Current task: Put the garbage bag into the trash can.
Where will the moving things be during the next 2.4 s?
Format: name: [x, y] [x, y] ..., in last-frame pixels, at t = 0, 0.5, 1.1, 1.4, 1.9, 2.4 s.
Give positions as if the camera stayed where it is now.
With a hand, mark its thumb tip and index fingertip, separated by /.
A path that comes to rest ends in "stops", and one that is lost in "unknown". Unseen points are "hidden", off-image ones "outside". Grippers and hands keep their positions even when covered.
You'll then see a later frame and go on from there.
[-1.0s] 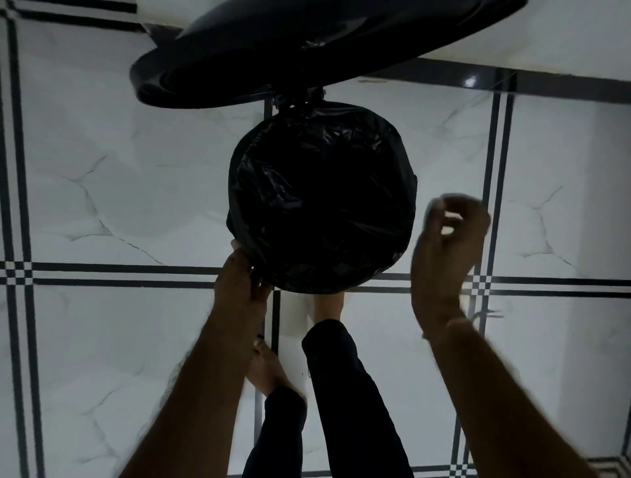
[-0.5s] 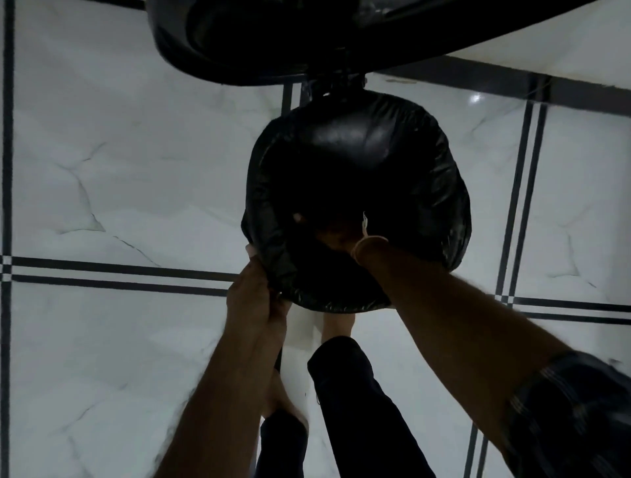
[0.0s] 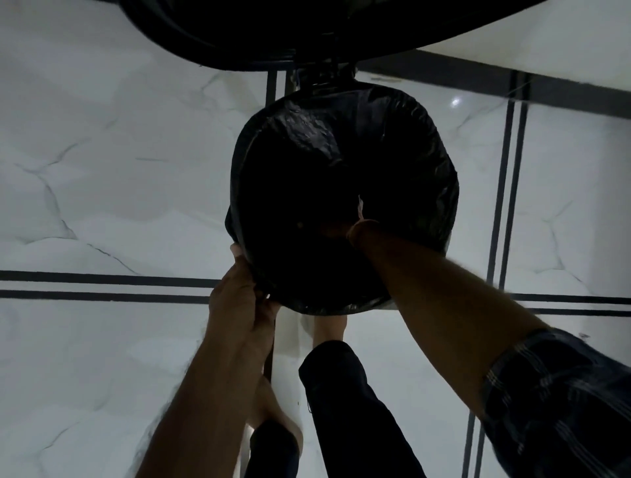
left hand: [254, 259]/[268, 251] [238, 243]/[272, 243] [243, 242]/[273, 245] [254, 268]/[284, 266] [248, 254]/[276, 253] [259, 257]/[284, 249]
right hand: [302, 238]/[338, 199] [367, 235]/[359, 206] [453, 243]/[439, 252] [413, 263]/[409, 252] [463, 254]/[430, 250] [423, 258]/[426, 255]

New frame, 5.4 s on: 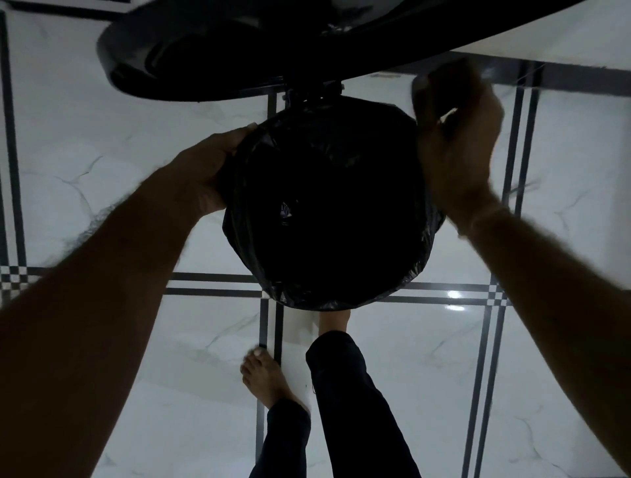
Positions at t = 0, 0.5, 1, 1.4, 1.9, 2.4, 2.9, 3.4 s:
black garbage bag: [332, 202] [333, 204] [331, 202] [330, 206] [332, 207] [332, 211] [352, 246] hidden
black trash can lid: [325, 32] [325, 32] [325, 32] [325, 32] [325, 32] [325, 32] [334, 48] [327, 208]
left hand: [261, 131]/[273, 145] [255, 127]/[268, 144] [231, 129]/[260, 148] [227, 193]/[236, 205] [227, 210]/[240, 210] [239, 245]/[262, 251] [110, 74]/[151, 85] [275, 240]/[238, 207]
right hand: [408, 91]/[409, 124] [298, 155]/[300, 173] [294, 225]/[299, 213] [407, 205]/[418, 187] [432, 202]/[419, 209] [432, 225]/[413, 234] [576, 13]/[529, 25] [380, 242]/[420, 202]

